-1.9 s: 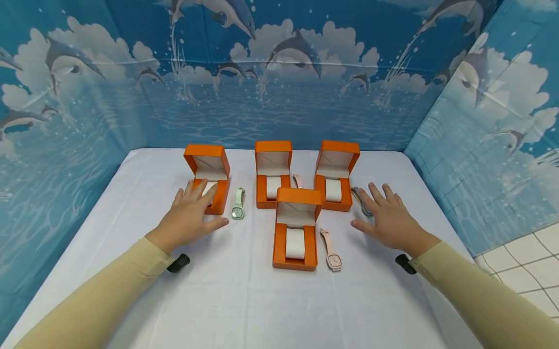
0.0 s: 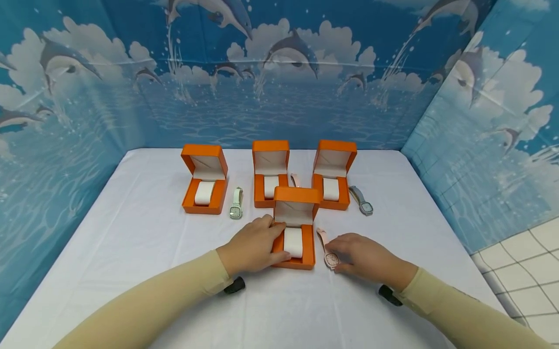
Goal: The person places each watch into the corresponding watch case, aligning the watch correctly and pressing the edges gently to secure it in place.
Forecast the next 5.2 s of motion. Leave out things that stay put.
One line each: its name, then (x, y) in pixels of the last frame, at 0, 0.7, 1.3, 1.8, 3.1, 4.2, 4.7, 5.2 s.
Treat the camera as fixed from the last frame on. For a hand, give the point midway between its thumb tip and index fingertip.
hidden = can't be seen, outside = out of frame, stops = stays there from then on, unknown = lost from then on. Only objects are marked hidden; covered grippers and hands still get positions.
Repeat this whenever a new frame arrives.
pink wristwatch: (330, 259) (330, 258) (330, 259) (330, 260) (329, 246) (330, 240) (333, 232) (339, 217)
white watch cushion: (293, 242) (293, 242) (293, 243) (294, 243) (292, 242) (294, 239) (294, 237) (292, 220)
left hand: (296, 242) (298, 242) (299, 243) (299, 243) (299, 243) (300, 239) (303, 238) (300, 222)
right hand: (338, 259) (338, 257) (337, 262) (337, 265) (335, 251) (338, 244) (340, 236) (345, 221)

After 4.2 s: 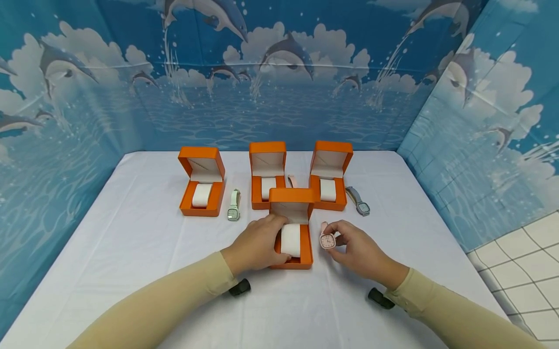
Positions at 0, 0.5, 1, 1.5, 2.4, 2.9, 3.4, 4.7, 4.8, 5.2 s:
pink wristwatch: (328, 240) (330, 233) (335, 216) (335, 202) (314, 196) (305, 198) stops
white watch cushion: (291, 239) (291, 237) (288, 221) (287, 205) (289, 197) stops
left hand: (298, 240) (299, 238) (296, 222) (294, 205) (296, 197) (295, 196) stops
right hand: (335, 244) (337, 236) (341, 221) (339, 206) (319, 199) (311, 202) (309, 200) (309, 196) stops

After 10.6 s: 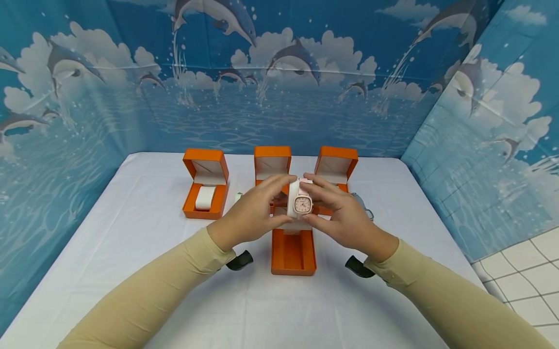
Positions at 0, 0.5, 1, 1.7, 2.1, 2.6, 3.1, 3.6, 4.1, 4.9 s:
pink wristwatch: (302, 205) (303, 204) (303, 204) (303, 204) (303, 204) (303, 203) (303, 203) (303, 205) (303, 208) (302, 218)
white watch cushion: (294, 199) (295, 199) (295, 199) (295, 199) (296, 200) (295, 199) (295, 200) (296, 203) (297, 205) (295, 215)
left hand: (304, 199) (304, 200) (304, 200) (306, 200) (306, 201) (305, 200) (306, 200) (305, 201) (305, 204) (303, 214)
right hand: (312, 202) (312, 201) (312, 201) (312, 205) (311, 205) (311, 207) (313, 207) (314, 205) (316, 205) (315, 216)

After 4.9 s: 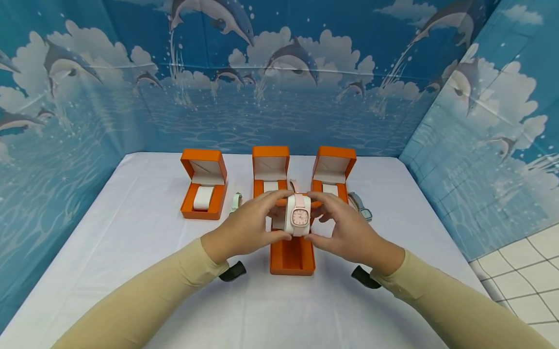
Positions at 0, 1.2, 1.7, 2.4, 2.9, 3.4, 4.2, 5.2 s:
pink wristwatch: (300, 217) (297, 234) (295, 239) (294, 241) (293, 241) (293, 243) (294, 245) (293, 247)
white watch cushion: (293, 214) (291, 234) (289, 239) (288, 242) (288, 243) (288, 245) stops
left hand: (302, 214) (300, 233) (297, 238) (296, 240) (297, 242) (297, 243) stops
right hand: (313, 216) (309, 236) (308, 240) (306, 242) (306, 244) (306, 246) stops

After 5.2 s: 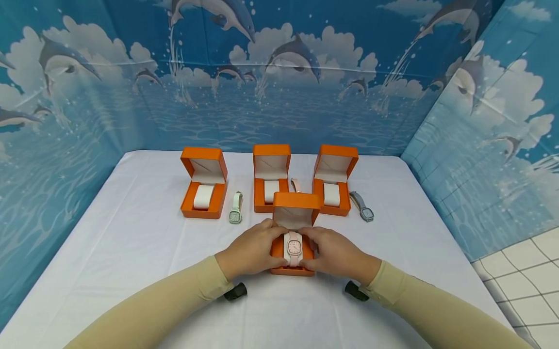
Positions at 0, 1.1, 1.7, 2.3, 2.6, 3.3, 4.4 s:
left hand: (297, 247) (296, 248) (296, 248) (296, 248) (296, 247) (295, 237) (289, 196)
right hand: (306, 249) (305, 249) (305, 249) (307, 248) (307, 248) (310, 244) (326, 200)

